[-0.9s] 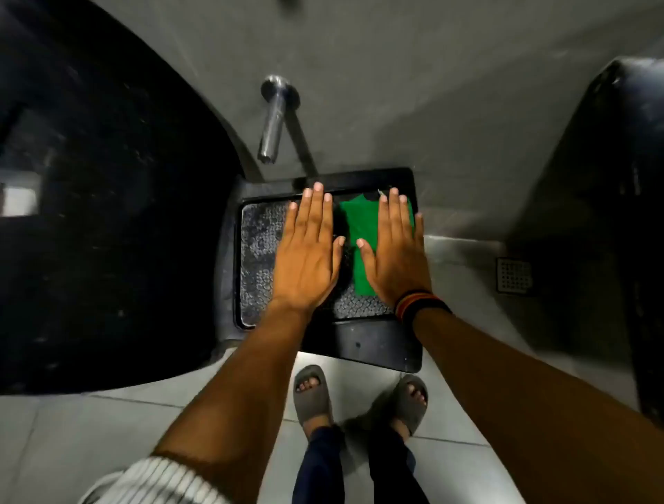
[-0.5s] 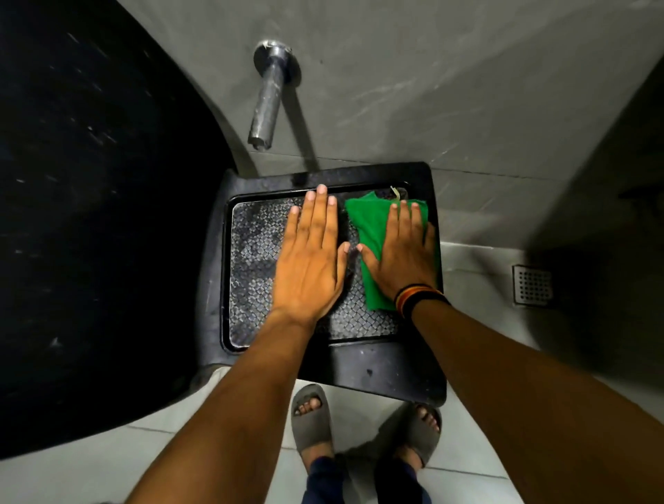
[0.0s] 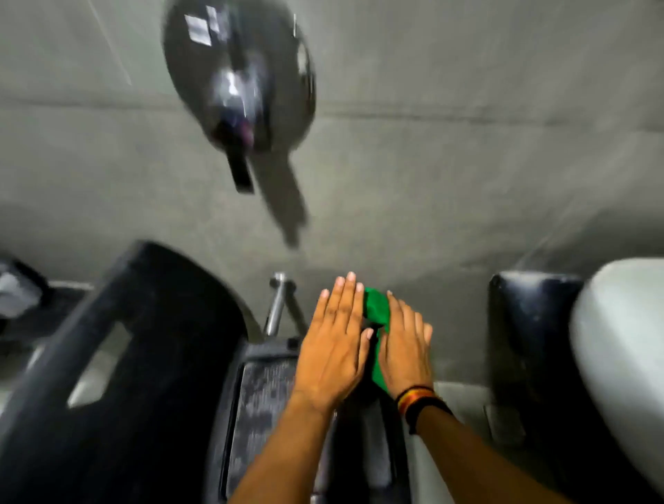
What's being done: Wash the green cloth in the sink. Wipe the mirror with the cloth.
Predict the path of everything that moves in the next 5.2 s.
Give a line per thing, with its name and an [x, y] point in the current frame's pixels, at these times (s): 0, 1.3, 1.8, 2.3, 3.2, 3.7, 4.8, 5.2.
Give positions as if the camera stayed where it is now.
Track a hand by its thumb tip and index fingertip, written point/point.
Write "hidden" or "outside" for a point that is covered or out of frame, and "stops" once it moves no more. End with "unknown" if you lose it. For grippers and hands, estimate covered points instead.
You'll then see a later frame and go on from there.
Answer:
green cloth: [378, 333] hidden hidden hidden hidden hidden hidden outside

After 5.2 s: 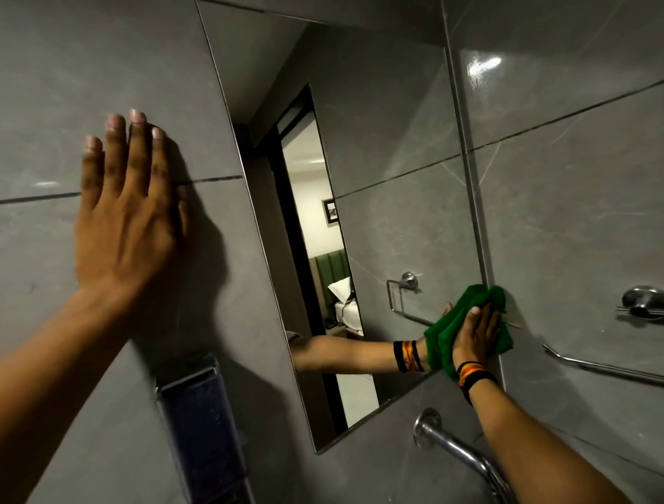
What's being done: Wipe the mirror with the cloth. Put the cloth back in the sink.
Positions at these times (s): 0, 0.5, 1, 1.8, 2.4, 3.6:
green cloth: [469, 328] [367, 382] [324, 280] [124, 54] outside outside
left hand: [180, 188]/[151, 126] [183, 185]/[149, 123] [144, 198]/[113, 127] outside outside outside
right hand: [477, 310]/[489, 306] [350, 395]/[367, 358] [312, 284]/[331, 249] [98, 59]/outside outside outside

